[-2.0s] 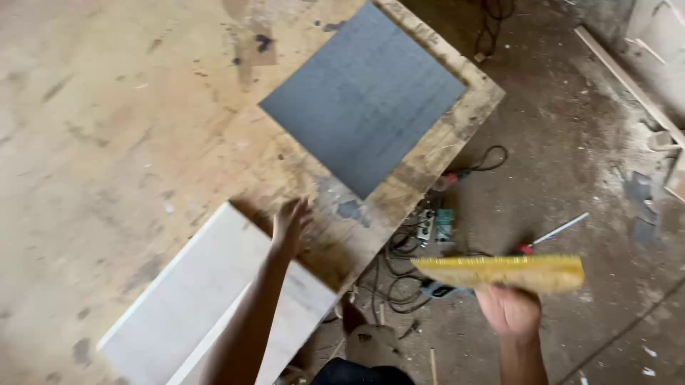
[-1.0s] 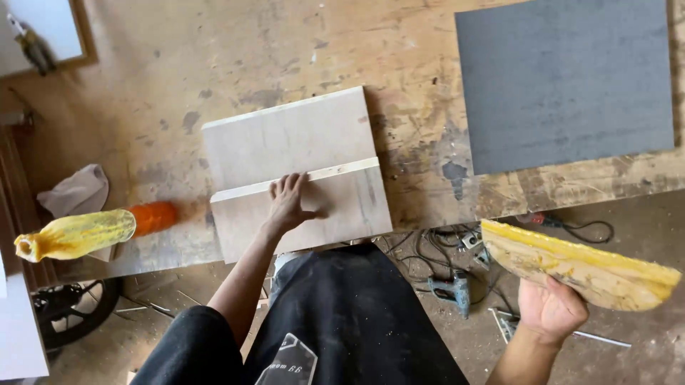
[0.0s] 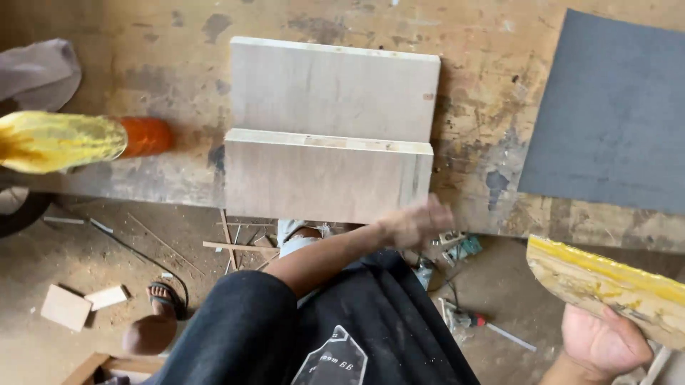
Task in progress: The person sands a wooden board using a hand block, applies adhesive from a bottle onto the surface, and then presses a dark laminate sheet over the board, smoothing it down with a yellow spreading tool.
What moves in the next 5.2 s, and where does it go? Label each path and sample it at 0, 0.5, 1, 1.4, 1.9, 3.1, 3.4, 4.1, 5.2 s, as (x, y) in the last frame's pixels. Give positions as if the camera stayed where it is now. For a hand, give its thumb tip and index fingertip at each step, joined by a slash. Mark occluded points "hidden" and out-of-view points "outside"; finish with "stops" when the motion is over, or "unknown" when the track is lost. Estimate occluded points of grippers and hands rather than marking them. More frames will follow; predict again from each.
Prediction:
yellow glue-coated spreader: (610, 291) (565, 258) (481, 218) (333, 185) (278, 173) (277, 169) (276, 167) (280, 165) (252, 211)
left hand: (435, 229)/(456, 225) (286, 200)/(272, 167) (218, 177)/(204, 164) (266, 232)/(236, 169) (263, 220)/(246, 173) (260, 221)/(243, 175) (259, 219)/(241, 173) (260, 220)/(241, 172) (228, 164)/(236, 153)
right hand: (610, 314)/(650, 274) (572, 285)/(610, 231) (464, 245)/(497, 189) (331, 207)/(347, 177) (275, 184)/(259, 166) (276, 185)/(257, 161) (277, 185)/(256, 158) (280, 183)/(260, 157) (249, 224)/(239, 201)

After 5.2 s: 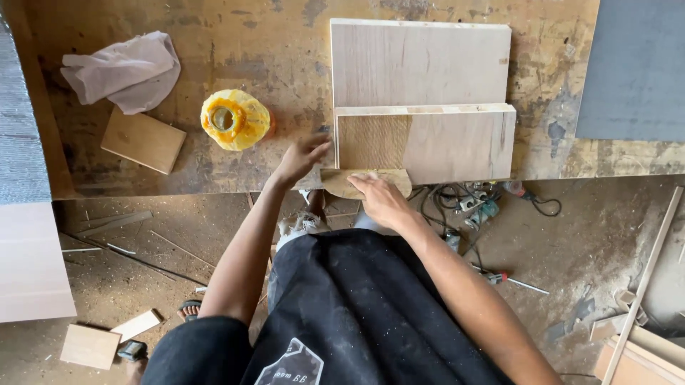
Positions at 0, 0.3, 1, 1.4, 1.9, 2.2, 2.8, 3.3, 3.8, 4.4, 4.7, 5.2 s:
yellow glue-coated spreader: (366, 183) (354, 203) (416, 135) (414, 134) (415, 134) (416, 139) (420, 183) (465, 180) (516, 189) (537, 154) (536, 144) (533, 141)
plastic bottle of amber glue: (236, 120) (236, 120) (236, 120) (236, 120) (236, 120) (236, 120) (236, 120) (236, 120) (235, 117) (341, 174) (344, 192) (357, 192)
left hand: (332, 143)/(331, 134) (341, 133)/(339, 125) (361, 209)/(327, 149) (366, 195)/(324, 151) (362, 193)/(325, 153) (360, 193)/(326, 153) (364, 193)/(328, 154) (339, 188)/(294, 156) (274, 107)/(198, 96) (330, 187)/(338, 131) (334, 196)/(350, 151) (345, 198)/(357, 149)
right hand: (367, 196)/(349, 176) (366, 212)/(347, 206) (421, 150)/(403, 130) (415, 148)/(399, 129) (416, 148)/(398, 129) (419, 152)/(400, 134) (429, 192)/(403, 185) (468, 200)/(459, 177) (527, 205)/(533, 174) (539, 165)/(545, 145) (538, 151)/(540, 135) (535, 151)/(537, 135)

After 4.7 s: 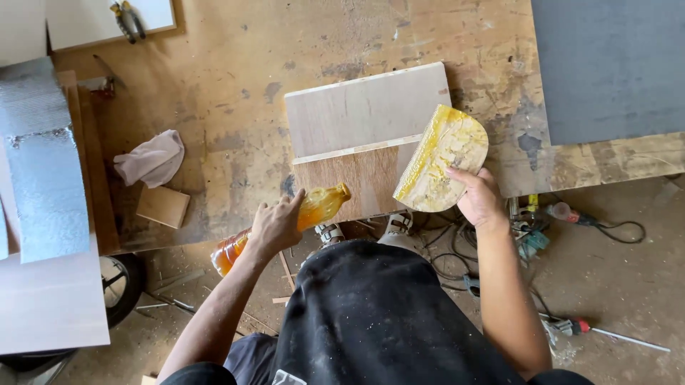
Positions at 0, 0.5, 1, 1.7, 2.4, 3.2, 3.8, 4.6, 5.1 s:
yellow glue-coated spreader: (442, 160) (440, 158) (439, 160) (447, 161) (414, 182) (397, 184) (385, 167) (384, 212) (413, 165)
plastic bottle of amber glue: (283, 226) (288, 224) (287, 223) (298, 218) (326, 201) (235, 190) stops
left hand: (294, 233)/(304, 193) (300, 233)/(305, 190) (298, 231)/(306, 189) (309, 227)/(318, 185) (337, 216)/(337, 166) (258, 198)/(229, 171) (263, 207)/(234, 179) (312, 229)/(305, 211) (316, 234)/(301, 213)
right hand: (440, 167)/(448, 152) (440, 166)/(447, 153) (438, 166)/(446, 152) (447, 167)/(456, 155) (429, 199)/(408, 177) (402, 193)/(377, 184) (384, 175)/(368, 170) (382, 218)/(366, 214) (415, 173)/(395, 165)

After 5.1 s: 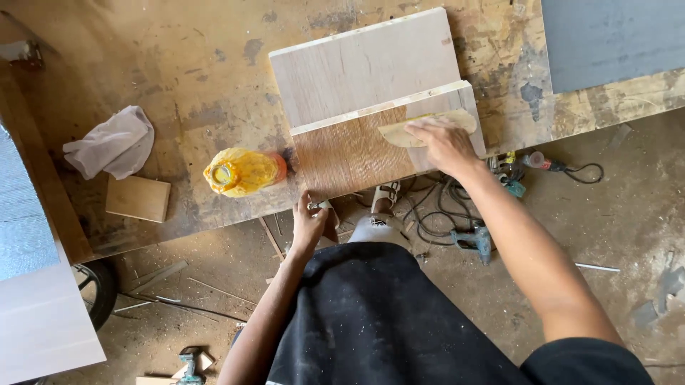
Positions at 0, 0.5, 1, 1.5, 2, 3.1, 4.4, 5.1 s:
yellow glue-coated spreader: (427, 128) (423, 118) (419, 120) (424, 128) (439, 171) (443, 112) (497, 171) outside
left hand: (328, 212)/(306, 191) (336, 209)/(305, 205) (360, 201)/(358, 200) (360, 195)/(358, 193) (359, 195)/(359, 190) (364, 195)/(364, 192) (366, 199)/(365, 199) (303, 181)/(309, 185)
right hand: (429, 137)/(407, 129) (421, 129)/(400, 120) (420, 137)/(401, 121) (425, 139)/(403, 130) (443, 177)/(424, 178) (439, 125)/(423, 116) (509, 183)/(476, 176) outside

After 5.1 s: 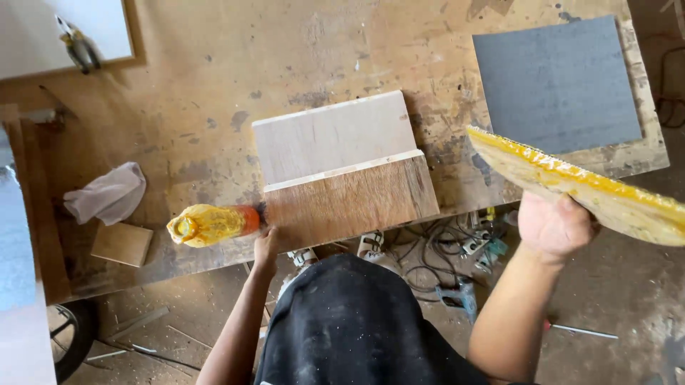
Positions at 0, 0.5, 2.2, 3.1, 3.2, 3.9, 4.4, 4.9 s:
yellow glue-coated spreader: (578, 187) (576, 177) hidden hidden hidden (329, 178) (304, 200) (304, 202)
rectangular plywood board: (351, 201) (350, 202) (149, 77) outside outside outside hidden hidden
left hand: (275, 230)/(281, 234) (259, 215)/(279, 216) (124, 142)/(128, 135) (152, 61)/(187, 85) (150, 75)/(166, 84) (284, 247)/(279, 236) (263, 248)/(215, 245) (229, 225)/(194, 210)

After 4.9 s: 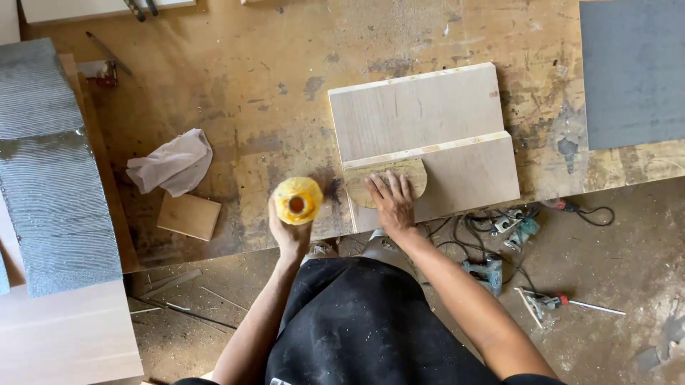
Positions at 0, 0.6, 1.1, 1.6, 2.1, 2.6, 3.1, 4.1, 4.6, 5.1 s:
yellow glue-coated spreader: (385, 183) (383, 184) (385, 183) (379, 184) (377, 185) (378, 190) (383, 223) (421, 173) stops
plastic bottle of amber glue: (298, 200) (280, 197) stops
left hand: (317, 205)/(282, 189) (342, 235)/(330, 222) (368, 239)/(352, 215) (366, 232)/(353, 217) (367, 236)/(360, 221) (365, 238)/(364, 231) (326, 241)/(324, 228) (353, 233)/(351, 217) (360, 234)/(349, 226) (356, 233)/(348, 225)
right hand: (379, 194)/(367, 181) (380, 196)/(364, 182) (379, 193)/(365, 179) (374, 195)/(360, 179) (373, 199)/(358, 184) (377, 206)/(360, 189) (386, 234)/(365, 226) (419, 185)/(404, 170) stops

